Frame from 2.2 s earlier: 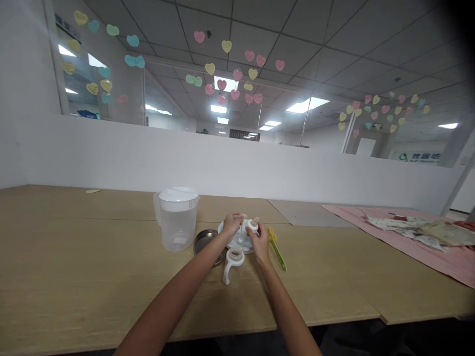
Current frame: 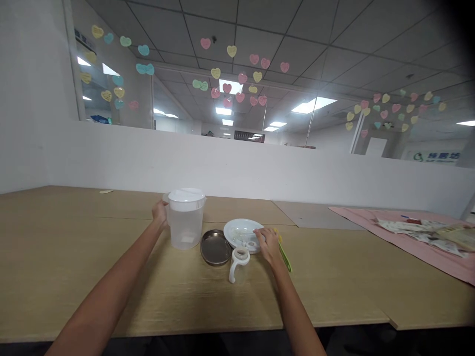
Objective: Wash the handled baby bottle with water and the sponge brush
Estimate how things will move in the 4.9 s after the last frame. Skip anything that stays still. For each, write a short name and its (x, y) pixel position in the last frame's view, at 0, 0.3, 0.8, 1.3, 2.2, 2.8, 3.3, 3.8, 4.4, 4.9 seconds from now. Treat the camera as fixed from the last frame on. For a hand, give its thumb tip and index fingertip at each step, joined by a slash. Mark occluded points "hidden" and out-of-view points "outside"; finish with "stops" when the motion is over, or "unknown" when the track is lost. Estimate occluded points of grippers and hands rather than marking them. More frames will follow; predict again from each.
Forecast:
translucent plastic pitcher: (186, 218) (190, 217) (211, 213) (194, 216) (182, 219) stops
yellow sponge brush with green handle: (284, 254) (284, 254) (284, 254) (284, 254) (281, 244) (293, 238) (268, 224) (265, 225) (261, 227) (262, 228)
clear straw with disc and weight: hidden hidden hidden hidden hidden hidden (240, 222) (227, 213) (218, 233) (210, 250)
left hand: (165, 200)/(169, 199) (175, 196)/(178, 196) (207, 188)/(207, 185) (185, 189)/(184, 186) (159, 207)/(157, 209) unknown
right hand: (256, 233)/(252, 236) (245, 256)/(241, 250) (244, 255)/(242, 250) (240, 256)/(246, 252) (284, 238)/(287, 237) (292, 245)/(292, 242) (273, 236)/(271, 229) (272, 237)/(268, 229) (270, 240)/(264, 231) (270, 240)/(265, 232)

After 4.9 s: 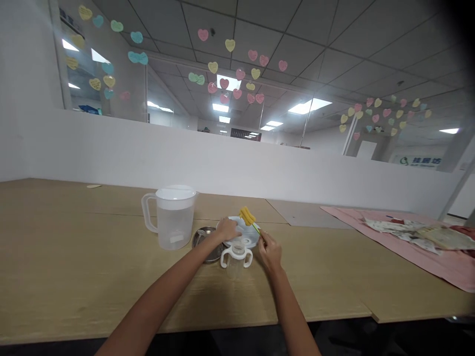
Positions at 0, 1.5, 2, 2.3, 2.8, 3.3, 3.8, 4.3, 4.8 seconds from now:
white bottle collar ring: (245, 241) (245, 241) (245, 241) (245, 241) (245, 241) (245, 241) (242, 241) (240, 224) (218, 214)
clear silicone nipple: hidden hidden hidden (225, 213) (215, 238) (214, 241) (213, 244) stops
clear bottle cap: (237, 229) (212, 231) (209, 235) stops
left hand: (241, 233)/(238, 228) (212, 240)/(218, 228) (232, 235)/(231, 234) (226, 217)/(227, 211) (210, 232)/(213, 233) unknown

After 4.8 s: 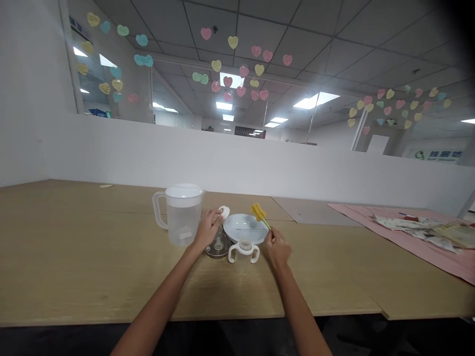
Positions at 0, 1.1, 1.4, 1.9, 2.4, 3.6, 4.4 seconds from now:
yellow sponge brush with green handle: (264, 221) (285, 223) (280, 227) (271, 235) (272, 239) (279, 251) (279, 251)
white bottle collar ring: (224, 212) (217, 244) stops
clear straw with disc and weight: (213, 250) (213, 250) (213, 250) (213, 250) (213, 250) (239, 229) (235, 228)
left hand: (220, 217)/(223, 215) (214, 238)/(216, 227) (209, 238)/(212, 239) (212, 239)/(209, 243) (210, 235)/(210, 236) (240, 232)/(242, 235) (236, 229)/(238, 233)
right hand: (272, 232)/(270, 228) (281, 240)/(284, 230) (280, 243)/(286, 232) (275, 247)/(273, 239) (274, 243)/(273, 238) (253, 218)/(250, 220) (279, 211)/(274, 213)

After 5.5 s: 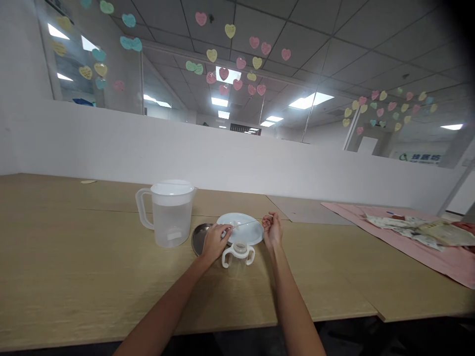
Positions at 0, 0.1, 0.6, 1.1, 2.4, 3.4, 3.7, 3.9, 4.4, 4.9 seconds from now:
thin wire straw brush: (249, 222) (247, 223) (246, 223) (237, 224) (235, 223) (243, 222) (244, 222) (244, 223) (238, 224) hidden
right hand: (275, 212)/(271, 214) (275, 212)/(270, 214) (264, 211)/(256, 211) (239, 221)/(234, 226) (236, 224)/(229, 220) (262, 216)/(261, 210) (269, 216)/(267, 209) (266, 217)/(265, 210) (240, 219)/(235, 216) (233, 221)/(228, 220)

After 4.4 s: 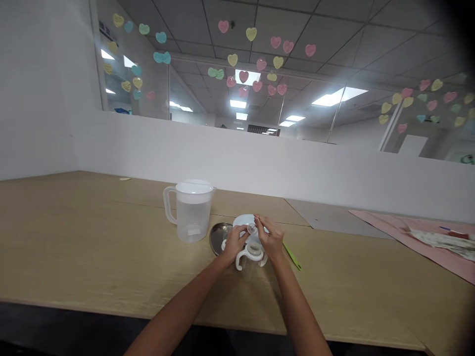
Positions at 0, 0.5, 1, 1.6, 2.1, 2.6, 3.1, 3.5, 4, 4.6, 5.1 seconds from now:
clear straw with disc and weight: (249, 230) (245, 228) (247, 230) (251, 229) (247, 230) (244, 230) (247, 231) (248, 229) (256, 230) (251, 235) (262, 214)
thin wire straw brush: (255, 225) hidden hidden (259, 228) (272, 220) (266, 226) (261, 227) hidden hidden hidden hidden
left hand: (250, 231)/(253, 231) (250, 227)/(252, 224) (249, 230)/(252, 230) (251, 231)/(255, 227) (248, 231)/(250, 230) (246, 230)/(249, 229) (248, 232)/(249, 232) (250, 231)/(250, 230) (248, 247)/(250, 235) (250, 254)/(252, 236) (227, 237)/(231, 235)
right hand: (257, 221)/(252, 218) (250, 223)/(245, 221) (254, 223)/(248, 217) (267, 225)/(265, 219) (294, 213)/(289, 210) (278, 222)/(280, 220) (266, 226)/(265, 223) (252, 231)/(250, 228) (261, 231)/(258, 230) (254, 232)/(252, 230) (259, 206)/(263, 205)

